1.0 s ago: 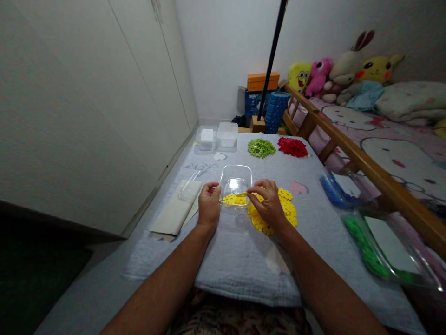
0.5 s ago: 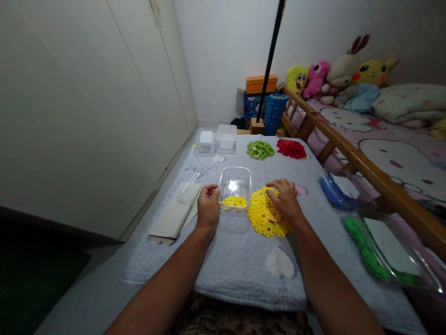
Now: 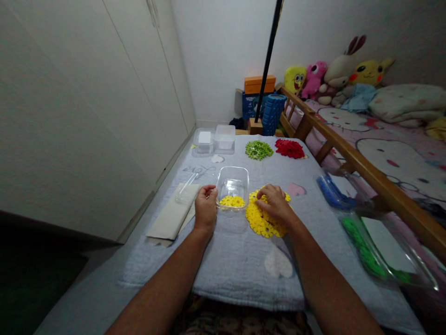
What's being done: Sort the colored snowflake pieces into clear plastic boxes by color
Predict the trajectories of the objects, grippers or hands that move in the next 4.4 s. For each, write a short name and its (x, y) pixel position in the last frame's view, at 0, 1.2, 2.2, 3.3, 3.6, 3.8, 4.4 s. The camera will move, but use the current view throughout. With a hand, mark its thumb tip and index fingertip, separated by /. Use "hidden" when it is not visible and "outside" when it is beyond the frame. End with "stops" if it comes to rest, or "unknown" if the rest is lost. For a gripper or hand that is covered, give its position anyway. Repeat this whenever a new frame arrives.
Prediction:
yellow snowflake piece: hidden hidden hidden (255, 188) (236, 196) (238, 202) (238, 202)
right hand: (257, 201)/(257, 200) (250, 193)/(246, 195) (261, 207)/(257, 200) (260, 190)/(261, 191) (244, 195)/(240, 191) (256, 191)/(251, 187) (248, 229)/(244, 218)

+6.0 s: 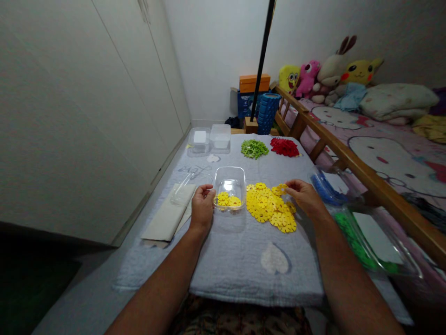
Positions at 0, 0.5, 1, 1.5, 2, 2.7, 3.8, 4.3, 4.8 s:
yellow snowflake piece: (281, 188) (234, 192) (236, 192) (236, 192) (236, 192) (236, 192) hidden hidden hidden
yellow snowflake piece: hidden hidden (275, 192) (275, 192) (278, 192) (279, 190) (236, 194) hidden hidden
right hand: (284, 188)/(284, 189) (239, 189)/(235, 189) (282, 187)/(279, 186) (279, 195)/(273, 187) (278, 194)/(278, 187) (283, 185)/(283, 185) (275, 187)/(271, 184) (262, 192)/(258, 188) (262, 185)/(260, 181)

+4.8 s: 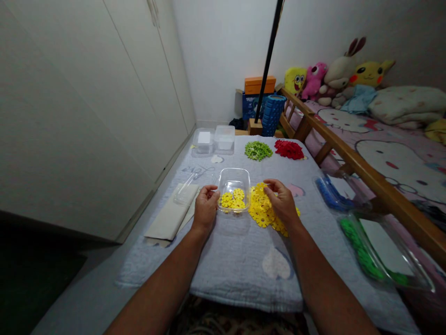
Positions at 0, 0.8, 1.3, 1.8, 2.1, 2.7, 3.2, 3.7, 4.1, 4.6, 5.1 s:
yellow snowflake piece: (261, 187) (239, 193) hidden hidden hidden hidden hidden hidden hidden hidden hidden
yellow snowflake piece: hidden hidden hidden hidden (265, 196) (265, 196) (263, 189) (229, 187) stops
yellow snowflake piece: hidden hidden hidden hidden hidden hidden hidden hidden (264, 192) (264, 192) (240, 192)
right hand: (265, 188)/(263, 184) (263, 192)/(258, 187) (268, 198)/(263, 192) (268, 198)/(266, 194) (269, 196)/(266, 194) (271, 192)/(269, 193) (270, 188)/(269, 189) (248, 186)/(245, 183) (269, 191)/(267, 190) (268, 192)/(267, 193) (246, 190)/(243, 189)

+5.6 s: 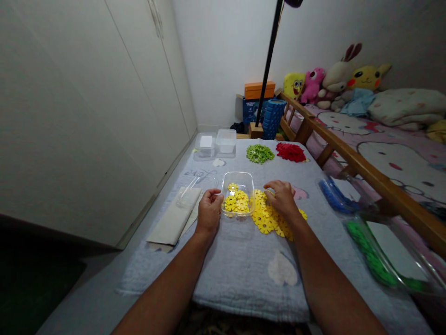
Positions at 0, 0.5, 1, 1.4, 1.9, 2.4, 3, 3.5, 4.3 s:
yellow snowflake piece: hidden hidden hidden (263, 201) (267, 197) (249, 193) (243, 190) stops
right hand: (268, 192)/(263, 189) (261, 199)/(258, 198) (256, 206)/(253, 197) (265, 197)/(263, 197) (271, 192)/(268, 191) (255, 191)/(255, 189) (265, 194)/(262, 191) (262, 202)/(261, 199) (268, 190)/(266, 195)

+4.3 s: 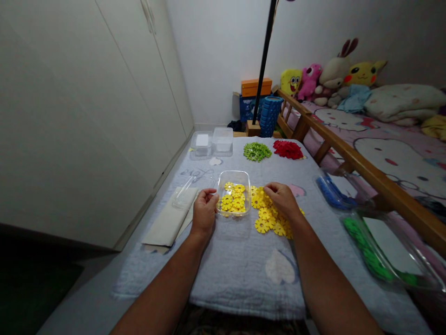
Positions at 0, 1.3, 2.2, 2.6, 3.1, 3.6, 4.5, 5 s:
yellow snowflake piece: hidden hidden (257, 196) (258, 193) (239, 189) (238, 188) hidden hidden
yellow snowflake piece: hidden hidden hidden hidden hidden hidden (256, 188) (245, 185)
right hand: (265, 188)/(262, 193) (258, 194)/(255, 189) (260, 194)/(256, 192) (263, 191)/(261, 191) (246, 190)/(244, 190) (264, 189)/(260, 186) (259, 189)/(259, 191) (250, 186)/(251, 186)

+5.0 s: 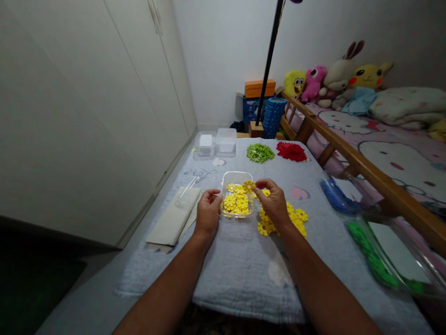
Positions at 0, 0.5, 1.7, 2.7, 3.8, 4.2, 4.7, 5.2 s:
yellow snowflake piece: hidden (259, 195) (252, 188) (245, 190) hidden hidden hidden hidden
yellow snowflake piece: hidden hidden hidden hidden (265, 193) (258, 187) (245, 193) hidden
right hand: (254, 188)/(255, 187) (264, 188)/(260, 183) (259, 188)/(255, 188) (264, 191)/(260, 185) (269, 191)/(267, 193) (266, 185)/(262, 187) (256, 192)/(252, 190) (269, 196)/(267, 191)

